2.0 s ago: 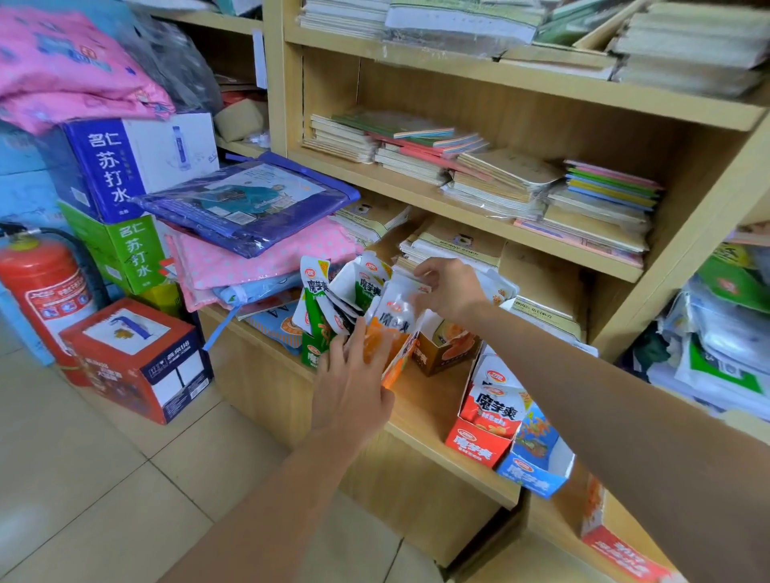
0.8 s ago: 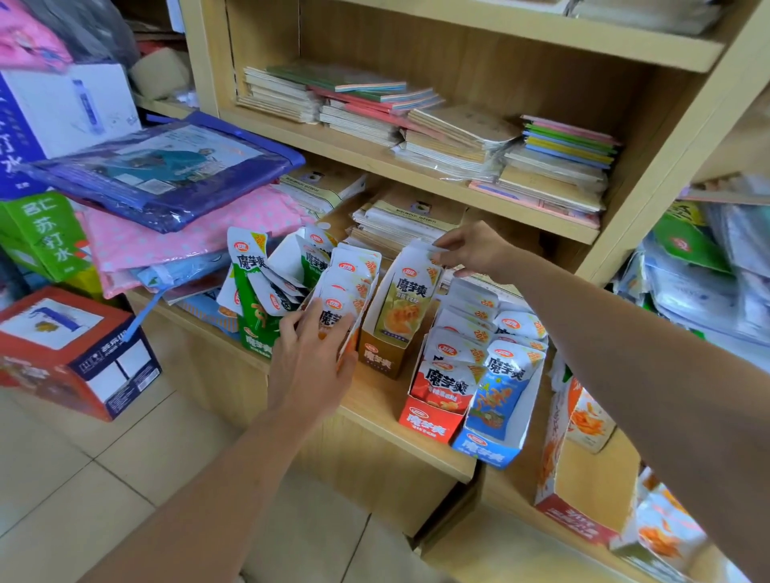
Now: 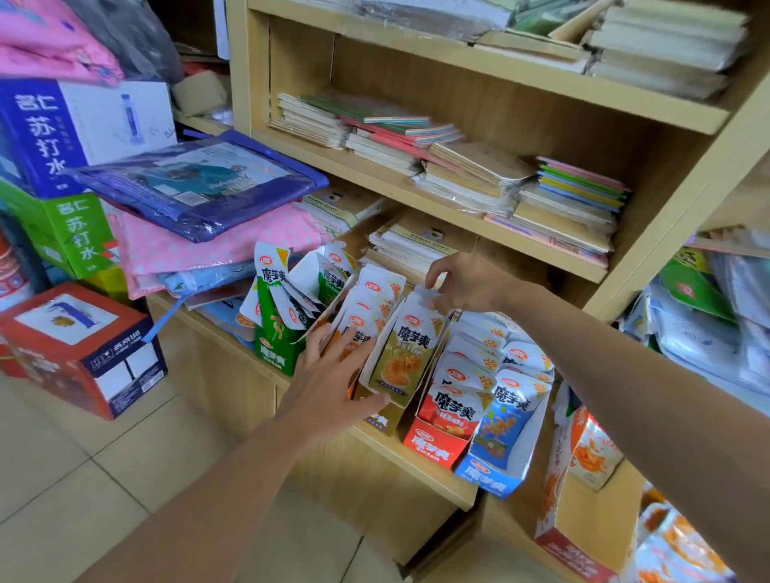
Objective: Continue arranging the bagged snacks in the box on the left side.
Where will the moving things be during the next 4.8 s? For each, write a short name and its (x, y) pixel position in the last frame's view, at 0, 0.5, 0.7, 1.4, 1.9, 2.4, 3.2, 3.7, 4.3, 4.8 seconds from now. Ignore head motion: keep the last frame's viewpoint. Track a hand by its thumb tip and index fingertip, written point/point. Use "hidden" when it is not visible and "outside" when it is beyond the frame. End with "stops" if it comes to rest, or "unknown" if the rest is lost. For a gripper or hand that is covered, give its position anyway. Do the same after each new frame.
orange snack box with packets: (361, 327) (354, 332) (352, 329) (355, 328) (346, 353) (339, 356) stops
left hand: (389, 392)/(374, 330) (383, 389)/(361, 346) (382, 388)/(357, 348) (383, 386)/(357, 339) (318, 345)/(317, 338) (283, 325)/(261, 316) (298, 326)/(304, 314) (273, 312)/(254, 284) (264, 300)/(267, 286) (268, 288)/(272, 289)
right hand: (428, 304)/(430, 290) (391, 287)/(383, 284) (387, 284)/(380, 283) (392, 288)/(380, 270) (351, 304)/(345, 279) (338, 284)/(325, 290) (319, 280)/(316, 268) (323, 276)/(334, 262) (303, 267)/(307, 246) (285, 280)/(306, 295)

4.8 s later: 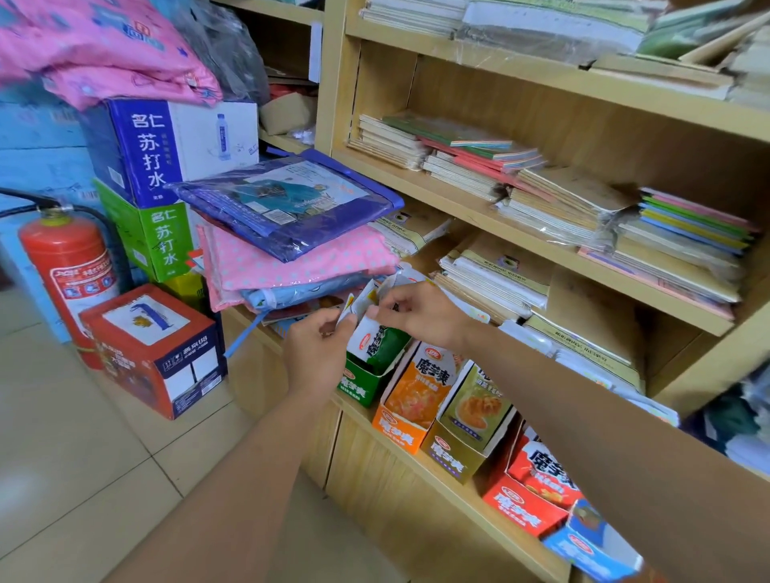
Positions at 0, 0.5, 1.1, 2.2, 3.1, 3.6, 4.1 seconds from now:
bunch of green snack packets: (373, 329) (377, 322) (372, 316) (379, 322) (376, 333) (386, 329) (390, 327)
left hand: (351, 313)/(355, 315) (363, 308)/(357, 314) (343, 302)/(349, 301) (371, 346)/(354, 313) stops
right hand: (369, 307)/(387, 323) (404, 319)/(411, 321) (416, 277)/(415, 266) (398, 287)/(398, 287) (398, 308)/(397, 311) (409, 307)/(416, 273) (428, 298)/(424, 275)

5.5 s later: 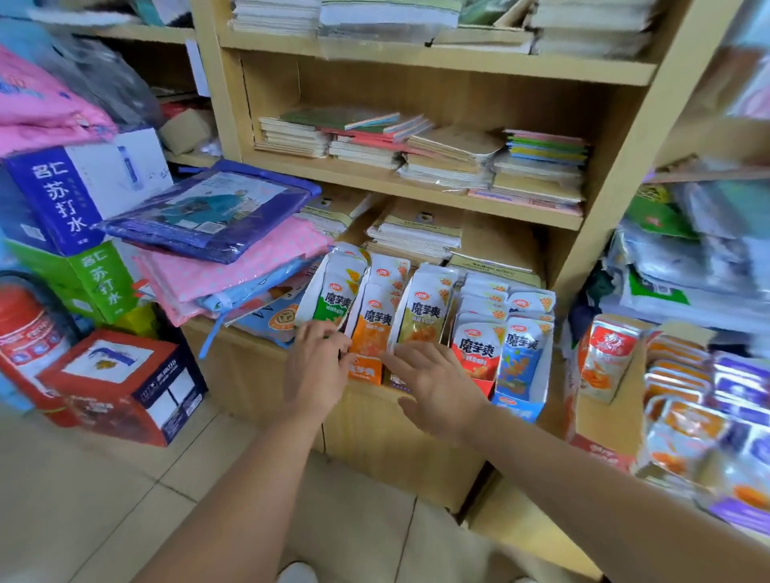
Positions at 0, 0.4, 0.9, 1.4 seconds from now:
left hand: (351, 357)/(348, 348) (420, 380)/(427, 349) (473, 394)/(485, 364) (505, 433)/(520, 385)
right hand: (403, 402)/(385, 354) (459, 407)/(469, 343) (537, 433)/(524, 386) (590, 476)/(579, 447)

